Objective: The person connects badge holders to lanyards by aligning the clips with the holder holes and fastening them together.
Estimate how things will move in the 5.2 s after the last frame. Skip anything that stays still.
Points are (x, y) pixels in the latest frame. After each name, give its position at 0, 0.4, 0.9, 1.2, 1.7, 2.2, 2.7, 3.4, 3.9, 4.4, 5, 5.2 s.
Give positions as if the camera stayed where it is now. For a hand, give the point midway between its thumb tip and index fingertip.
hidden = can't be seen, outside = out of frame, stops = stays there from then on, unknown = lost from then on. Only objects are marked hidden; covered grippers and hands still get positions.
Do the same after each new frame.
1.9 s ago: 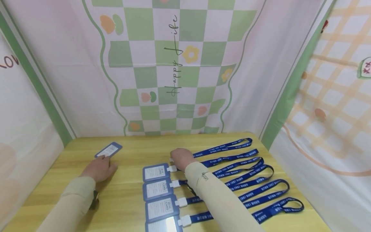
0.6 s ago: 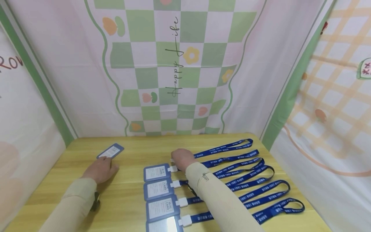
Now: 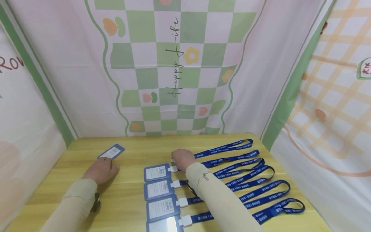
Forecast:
blue badge holder: (111, 153) (112, 153) (112, 153) (112, 153) (113, 154) (114, 154) (116, 155) (117, 157) (119, 157) (121, 157) stops

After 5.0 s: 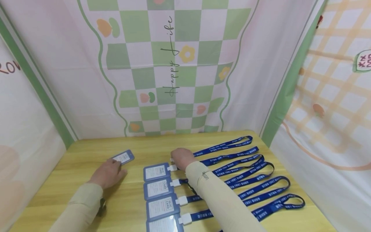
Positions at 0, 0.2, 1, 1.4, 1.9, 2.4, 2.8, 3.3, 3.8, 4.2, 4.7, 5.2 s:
blue badge holder: (121, 158) (122, 158) (122, 159) (124, 159) (126, 159) (130, 159) (133, 159) (136, 159) (138, 159) (140, 158) (142, 158) (143, 158)
left hand: (131, 167) (131, 168) (132, 170) (134, 168) (136, 168) (140, 168) (143, 167) (145, 167) (148, 166) (149, 166) (151, 166) (152, 167)

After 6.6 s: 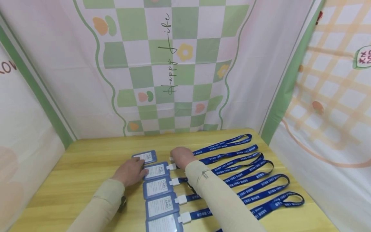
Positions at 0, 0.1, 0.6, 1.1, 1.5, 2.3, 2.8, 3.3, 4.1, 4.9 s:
blue badge holder: (144, 157) (144, 157) (147, 157) (149, 158) (151, 158) (153, 158) (155, 158) stops

